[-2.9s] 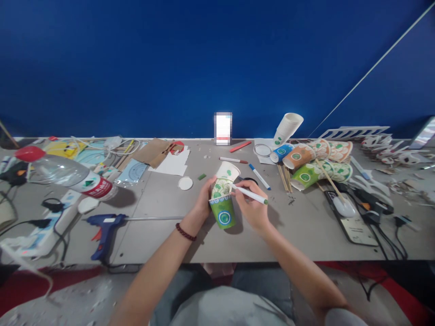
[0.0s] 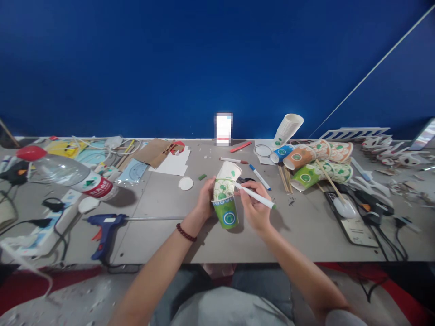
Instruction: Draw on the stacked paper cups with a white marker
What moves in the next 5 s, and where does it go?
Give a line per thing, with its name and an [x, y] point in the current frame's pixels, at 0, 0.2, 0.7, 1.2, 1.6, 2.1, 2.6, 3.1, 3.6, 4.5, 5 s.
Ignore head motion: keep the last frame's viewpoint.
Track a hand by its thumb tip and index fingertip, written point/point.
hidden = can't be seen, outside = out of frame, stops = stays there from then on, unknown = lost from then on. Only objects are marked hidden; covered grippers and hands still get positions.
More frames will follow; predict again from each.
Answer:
left hand: [217, 176]/[223, 181] [219, 177]/[225, 181] [219, 176]/[225, 183] [221, 177]/[226, 183] [222, 177]/[227, 182] [222, 177]/[227, 183] [222, 178]/[226, 183] [222, 178]/[226, 183] [222, 178]/[225, 183] [218, 176]/[228, 184] [221, 177]/[232, 182]

